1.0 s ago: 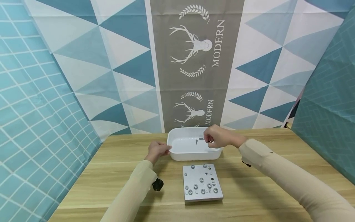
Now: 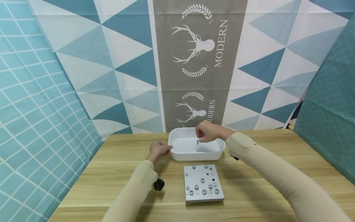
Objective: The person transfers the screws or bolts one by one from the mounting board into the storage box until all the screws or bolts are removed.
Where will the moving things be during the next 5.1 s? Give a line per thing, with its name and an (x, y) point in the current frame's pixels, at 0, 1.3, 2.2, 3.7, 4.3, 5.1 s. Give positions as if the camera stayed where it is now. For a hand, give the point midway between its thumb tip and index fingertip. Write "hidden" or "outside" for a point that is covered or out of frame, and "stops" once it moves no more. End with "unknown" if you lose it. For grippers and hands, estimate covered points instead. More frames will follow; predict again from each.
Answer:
black bolt: (199, 138) (196, 139) (190, 140) stops
right hand: (197, 139) (192, 136) (193, 134) (199, 161) (210, 177) (215, 192)

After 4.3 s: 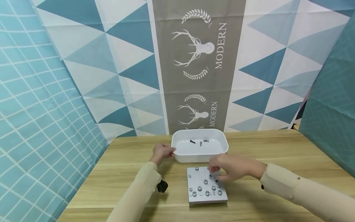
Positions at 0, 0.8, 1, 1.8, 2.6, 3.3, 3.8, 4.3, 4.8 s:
right hand: (212, 177) (217, 193) (218, 195) (218, 196) (218, 195) (218, 193) (218, 193) stops

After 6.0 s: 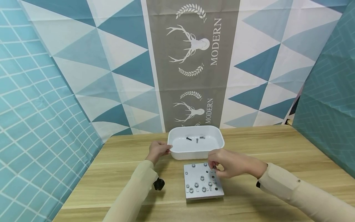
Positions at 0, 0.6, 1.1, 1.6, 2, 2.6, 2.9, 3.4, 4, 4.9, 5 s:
silver bolt: (215, 168) (212, 163) (213, 160) (214, 156) (213, 150) (210, 144) (209, 142) (206, 139) (201, 137) (197, 138) (197, 138)
right hand: (212, 171) (208, 165) (209, 162) (210, 158) (210, 152) (207, 145) (205, 143) (204, 139) (199, 138) (194, 136) (193, 135)

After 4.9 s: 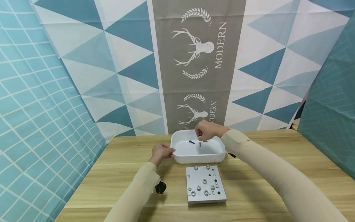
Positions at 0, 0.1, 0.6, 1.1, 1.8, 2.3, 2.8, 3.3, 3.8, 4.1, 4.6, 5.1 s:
right hand: (197, 138) (197, 138) (195, 136) (194, 137) (198, 138) (203, 143) (199, 160) (197, 176) (201, 184) stops

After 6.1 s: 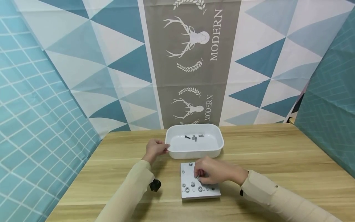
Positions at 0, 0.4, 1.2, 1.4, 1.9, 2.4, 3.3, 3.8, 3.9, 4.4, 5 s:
silver bolt: (199, 177) (198, 176) (199, 176) (199, 175) (199, 173) (200, 171) (202, 163) (201, 158) (201, 156) (203, 149) (203, 143)
right hand: (195, 181) (194, 180) (195, 178) (195, 178) (196, 177) (195, 176) (198, 166) (198, 158) (198, 156) (199, 150) (201, 144)

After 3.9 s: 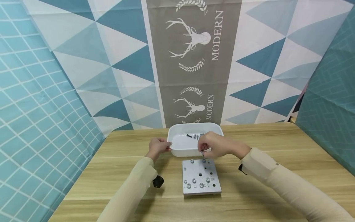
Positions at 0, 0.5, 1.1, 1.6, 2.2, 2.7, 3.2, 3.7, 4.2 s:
silver bolt: (202, 154) (204, 147) (204, 141) (203, 136) (198, 132) (195, 132) (194, 132) stops
right hand: (199, 154) (201, 148) (202, 142) (201, 136) (197, 131) (194, 130) (191, 130) stops

